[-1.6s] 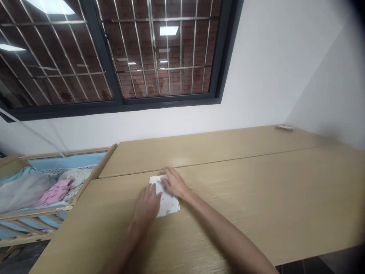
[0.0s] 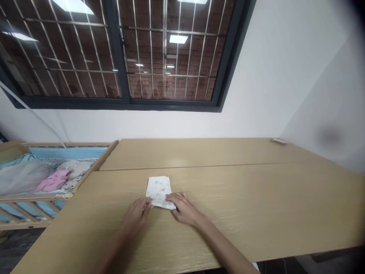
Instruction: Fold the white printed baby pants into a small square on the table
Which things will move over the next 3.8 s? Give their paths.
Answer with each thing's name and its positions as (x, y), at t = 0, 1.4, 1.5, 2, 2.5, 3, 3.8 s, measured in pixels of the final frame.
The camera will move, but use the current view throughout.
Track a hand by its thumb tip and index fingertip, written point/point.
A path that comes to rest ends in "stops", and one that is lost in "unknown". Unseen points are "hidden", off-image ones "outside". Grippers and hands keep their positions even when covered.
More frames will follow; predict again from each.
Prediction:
white printed baby pants: (160, 192) (161, 184) (161, 184) (161, 184) (161, 186) (156, 186) (160, 188)
left hand: (149, 204)/(152, 203) (160, 194)/(158, 180) (160, 193)/(158, 179) (153, 191)/(158, 182) (154, 188)/(152, 181) (167, 206)/(163, 198) (153, 187)/(148, 192)
right hand: (172, 208)/(165, 199) (162, 193)/(162, 177) (164, 191)/(165, 176) (170, 192)/(164, 179) (164, 174)/(164, 165) (151, 194)/(142, 186) (159, 180)/(161, 174)

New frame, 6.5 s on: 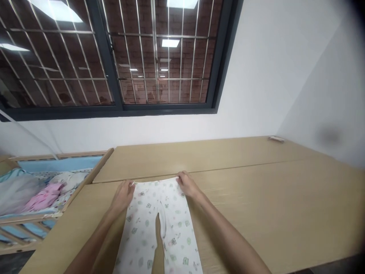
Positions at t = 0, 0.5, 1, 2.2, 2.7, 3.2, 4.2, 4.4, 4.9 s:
white printed baby pants: (159, 211) (159, 214) (156, 218) (135, 233) (140, 226) (140, 226) (154, 235) (152, 217) (158, 209)
left hand: (133, 183)/(134, 186) (143, 179)/(142, 179) (204, 259)/(195, 263) (115, 273)/(117, 263) unknown
right hand: (179, 178)/(176, 179) (174, 176)/(174, 175) (174, 178)/(175, 178) (121, 191)/(125, 184) (121, 241)/(115, 223) (140, 183)/(137, 175) outside/(159, 272) (161, 208)/(155, 200) (160, 186)/(159, 180)

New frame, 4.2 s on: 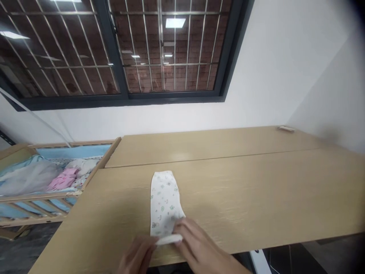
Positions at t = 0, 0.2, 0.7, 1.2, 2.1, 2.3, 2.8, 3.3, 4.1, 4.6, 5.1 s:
white printed baby pants: (165, 209) (162, 195) (166, 191) (163, 188) (164, 189) (166, 189) (167, 182) (167, 180) (167, 179) (165, 182) (161, 179)
left hand: (151, 249)/(159, 239) (152, 189)/(155, 185) (158, 180)/(158, 175) (169, 219)/(164, 206) (153, 203)/(157, 204) (155, 204)/(156, 197) (155, 181)/(155, 185) (170, 189)/(166, 174) (167, 190)/(164, 177) (159, 185)/(156, 179) (172, 201)/(171, 191)
right hand: (179, 241)/(171, 236) (171, 187)/(166, 181) (168, 171)/(166, 165) (158, 202)/(149, 193) (178, 211)/(171, 198) (177, 194)/(173, 193) (176, 178)/(176, 176) (165, 189)/(161, 176) (177, 188)/(172, 173) (167, 170)/(170, 162) (160, 186)/(153, 178)

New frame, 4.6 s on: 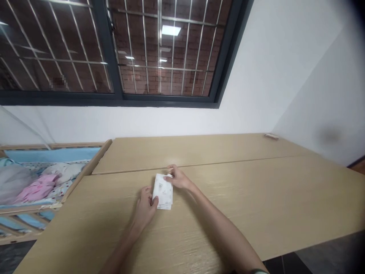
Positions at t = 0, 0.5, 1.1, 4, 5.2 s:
white printed baby pants: (163, 191) (159, 189) (159, 189) (162, 233) (166, 204)
left hand: (155, 195)/(152, 188) (169, 212)/(169, 200) (171, 212)/(169, 197) (111, 199)/(104, 196) (163, 185)/(163, 184)
right hand: (164, 177)/(167, 169) (157, 196)/(149, 187) (159, 183)/(155, 174) (199, 188)/(194, 184) (179, 168)/(178, 168)

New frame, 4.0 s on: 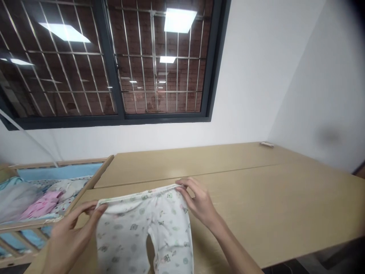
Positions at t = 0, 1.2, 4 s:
white printed baby pants: (147, 227) (161, 214) (143, 228)
left hand: (108, 202)/(103, 201) (157, 194)/(158, 194) unknown
right hand: (179, 189)/(175, 185) (174, 179)/(173, 179) (134, 207)/(131, 197)

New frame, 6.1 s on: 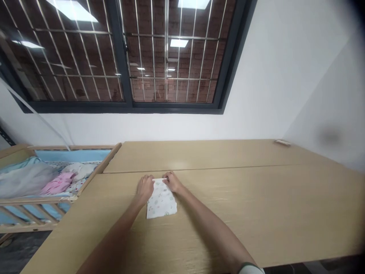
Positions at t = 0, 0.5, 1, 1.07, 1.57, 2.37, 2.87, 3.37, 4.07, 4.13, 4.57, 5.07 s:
white printed baby pants: (161, 199) (160, 196) (160, 196) (160, 196) (160, 196) (160, 190) (161, 186) (161, 185) (161, 186) (161, 186) (160, 184) (167, 193)
left hand: (153, 179)/(154, 178) (167, 235)/(164, 222) (162, 229)/(163, 215) (162, 229)/(163, 215) (158, 224)/(161, 214) (148, 189)/(147, 188) (153, 182)/(150, 176) (162, 192)/(156, 180) (162, 195)/(158, 183) (162, 195)/(158, 184) (155, 192)/(159, 187) (163, 198)/(161, 189)
right hand: (165, 178)/(163, 178) (146, 231)/(134, 217) (152, 194)/(147, 186) (153, 188)/(148, 180) (156, 188)/(153, 183) (168, 186)/(168, 184) (170, 181)/(172, 173) (161, 192)/(160, 179) (167, 194)/(164, 182) (168, 195)/(164, 182) (169, 185)/(167, 179) (165, 182)/(167, 177)

